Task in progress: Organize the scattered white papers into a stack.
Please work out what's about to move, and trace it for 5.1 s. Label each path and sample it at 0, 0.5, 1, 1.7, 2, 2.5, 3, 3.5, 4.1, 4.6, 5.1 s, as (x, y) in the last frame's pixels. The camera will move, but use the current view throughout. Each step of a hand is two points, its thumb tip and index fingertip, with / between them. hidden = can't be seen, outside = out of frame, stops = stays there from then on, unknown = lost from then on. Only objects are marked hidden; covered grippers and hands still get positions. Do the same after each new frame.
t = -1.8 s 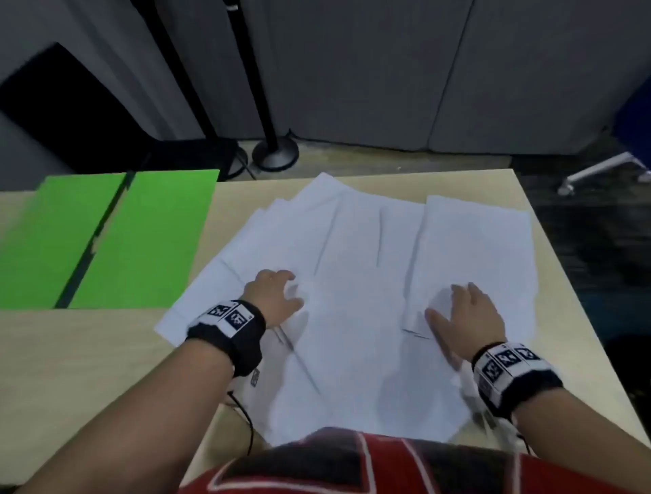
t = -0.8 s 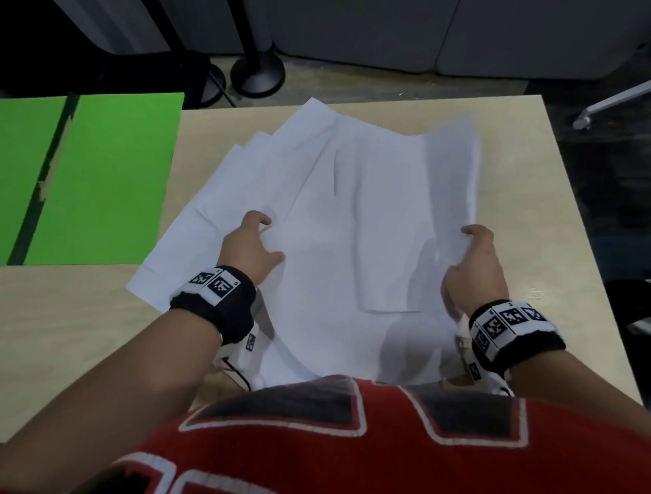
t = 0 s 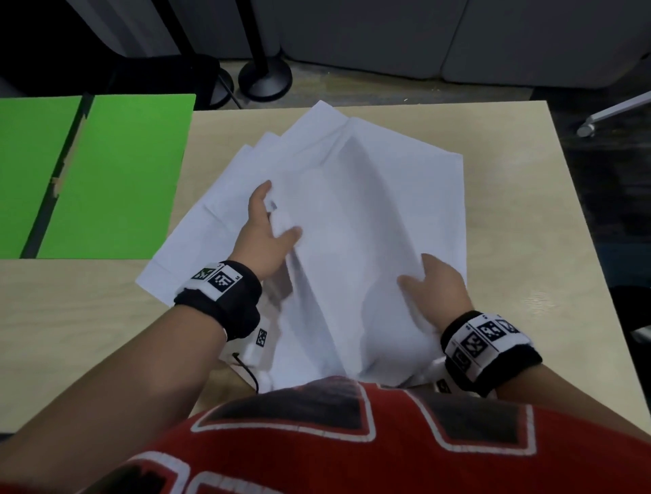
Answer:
stack of white papers: (336, 250) (341, 245) (331, 243) (341, 242) (343, 243) (362, 250) (356, 257) (351, 271) (347, 258) (354, 266) (327, 252)
left hand: (296, 226)/(267, 183) (299, 249)/(297, 249) (289, 247)/(300, 240) (255, 212)/(238, 199) (252, 199)/(229, 199) (326, 250)/(310, 248) (300, 297)/(317, 277) (265, 273)/(251, 260) (234, 216)/(225, 212) (320, 278)/(310, 255) (281, 264)/(276, 242)
right hand: (405, 274)/(414, 274) (436, 264)/(454, 251) (413, 271)/(419, 267) (431, 252)/(436, 250) (424, 254)/(428, 253) (400, 261)/(403, 249) (402, 257)/(420, 240) (425, 267)/(432, 245) (437, 265)/(450, 245) (396, 274)/(401, 248) (423, 235)/(421, 252)

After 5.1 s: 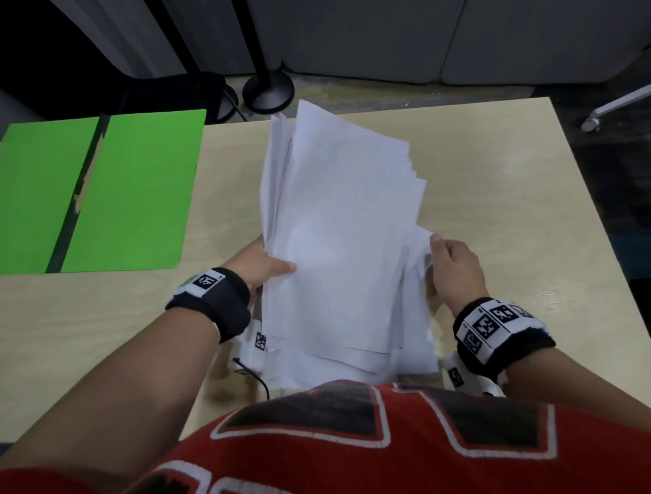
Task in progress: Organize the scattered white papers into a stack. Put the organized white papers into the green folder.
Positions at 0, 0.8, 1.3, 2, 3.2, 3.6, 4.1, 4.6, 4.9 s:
stack of white papers: (341, 255) (353, 265) (367, 243) (364, 222) (370, 258) (346, 236) (314, 288) (306, 293) (310, 286)
single white paper sheet: hidden hidden hidden hidden hidden hidden hidden (378, 246) (468, 115)
left hand: (296, 268)/(290, 247) (307, 275)/(297, 244) (307, 280)/(311, 252) (302, 255)/(271, 199) (268, 246)/(249, 200) (259, 210)/(256, 197) (260, 245)/(249, 231) (273, 303)/(254, 282) (263, 296)/(244, 277)
right hand: (435, 234)/(433, 251) (407, 259)/(426, 248) (425, 257)/(436, 231) (428, 267)/(493, 201) (469, 242)/(512, 186) (434, 243)/(453, 219) (411, 299)/(416, 311) (438, 257)/(435, 269) (458, 233)/(443, 230)

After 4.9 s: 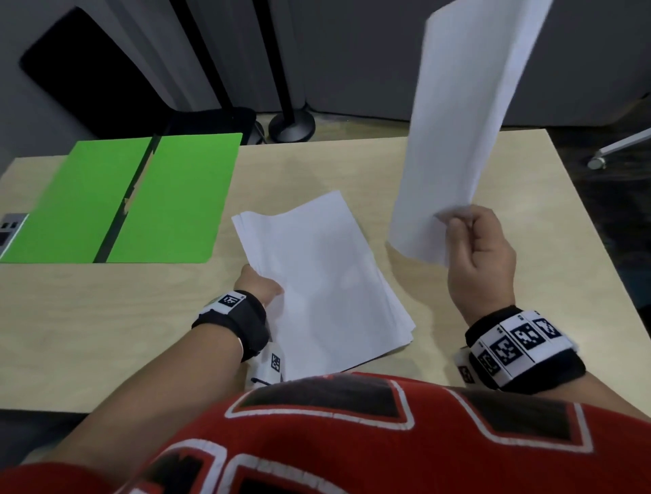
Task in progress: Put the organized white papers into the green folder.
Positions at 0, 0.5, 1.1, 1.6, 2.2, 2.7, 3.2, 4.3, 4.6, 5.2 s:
stack of white papers: (325, 285) (309, 287) (336, 284) (356, 237) (383, 201) (380, 187) (388, 189) (387, 208) (390, 192) (378, 202)
single white paper sheet: (463, 122) (377, 256) hidden hidden hidden hidden hidden hidden hidden hidden
left hand: (283, 290)/(266, 274) (287, 277)/(281, 273) (310, 291)/(296, 272) (305, 256)/(302, 230) (324, 196)/(324, 183) (318, 205)/(320, 206) (345, 224)/(337, 219) (330, 211)/(316, 194) (328, 211)/(328, 219) (328, 219)/(318, 208)
right hand: (458, 221)/(445, 215) (417, 290)/(412, 295) (400, 306)/(404, 311) (401, 248)/(418, 223) (442, 218)/(443, 193) (442, 219)/(444, 198) (412, 225)/(421, 207) (431, 217)/(467, 186) (442, 215)/(436, 209) (432, 219)/(451, 188)

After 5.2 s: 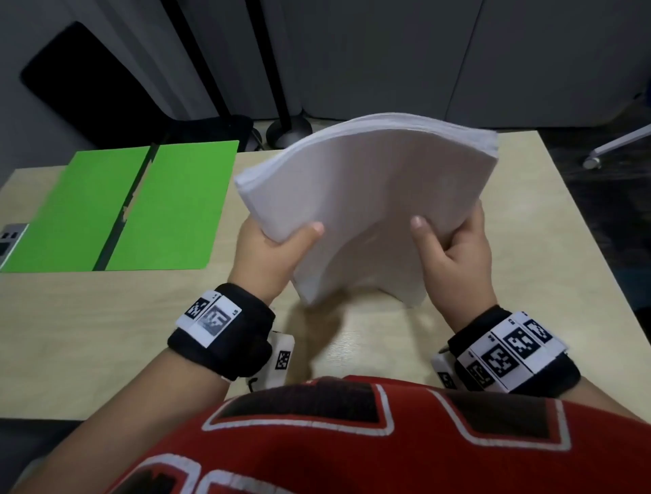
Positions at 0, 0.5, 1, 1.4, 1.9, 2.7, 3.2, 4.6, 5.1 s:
stack of white papers: (368, 206) (359, 222) (346, 244) (336, 245) (351, 224) (350, 203) (348, 223) (372, 219) (391, 197)
left hand: (320, 223)/(310, 212) (285, 208)/(318, 187) (266, 209)/(255, 168) (246, 232)/(246, 212) (286, 236)/(273, 215) (278, 229)/(271, 215) (279, 243)/(266, 227) (303, 195)/(284, 137) (317, 178)/(325, 167)
right hand: (421, 221)/(440, 191) (409, 227)/(473, 184) (408, 242)/(409, 252) (413, 240)/(417, 246) (423, 241)/(429, 228) (424, 234)/(427, 227) (422, 240)/(433, 220) (415, 223)/(413, 232) (437, 211)/(428, 218)

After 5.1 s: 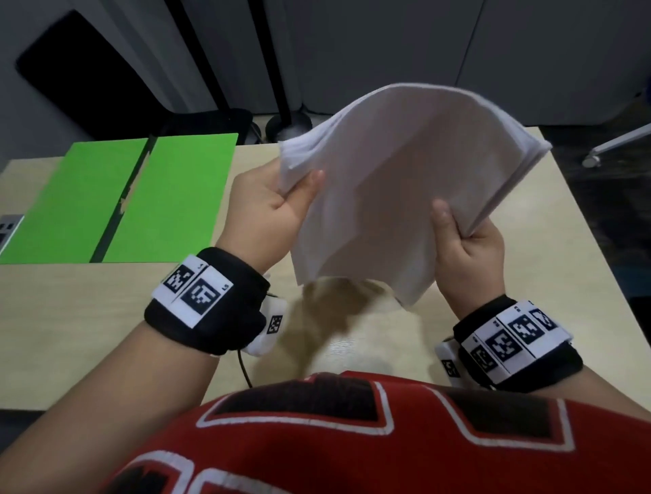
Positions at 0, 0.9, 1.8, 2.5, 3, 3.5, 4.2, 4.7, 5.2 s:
stack of white papers: (392, 188) (381, 185) (378, 185) (370, 190) (378, 193) (375, 192) (347, 243) (342, 216) (352, 205)
left hand: (317, 167)/(325, 156) (321, 178)/(329, 186) (333, 199)/(329, 202) (315, 166)/(318, 117) (331, 202)/(333, 201) (327, 225)/(326, 222) (282, 206)/(297, 175) (252, 198)/(243, 181) (302, 234)/(292, 211)
right hand: (438, 203)/(429, 210) (433, 206)/(420, 219) (415, 213)/(415, 211) (442, 220)/(444, 156) (416, 213)/(413, 186) (414, 215)/(419, 193) (397, 237)/(391, 234) (426, 221)/(425, 218) (417, 234)/(416, 231)

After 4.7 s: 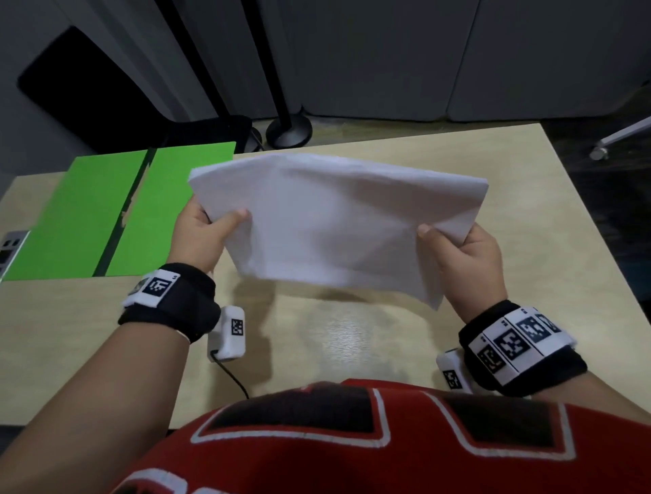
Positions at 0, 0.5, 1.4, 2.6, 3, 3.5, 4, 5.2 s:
stack of white papers: (338, 226) (349, 214) (358, 209) (368, 207) (375, 185) (366, 197) (374, 186) (296, 206)
left hand: (247, 211)/(238, 194) (299, 244)/(289, 222) (288, 245)/(285, 238) (297, 207)/(308, 186) (311, 222)/(322, 222) (324, 240)/(329, 235) (327, 245)/(328, 243) (237, 241)/(239, 228)
right hand: (424, 229)/(422, 227) (415, 241)/(414, 238) (423, 235)/(418, 237) (419, 225)/(426, 209) (425, 225)/(427, 252) (406, 235)/(400, 237) (418, 238)/(410, 233) (336, 267)/(332, 245)

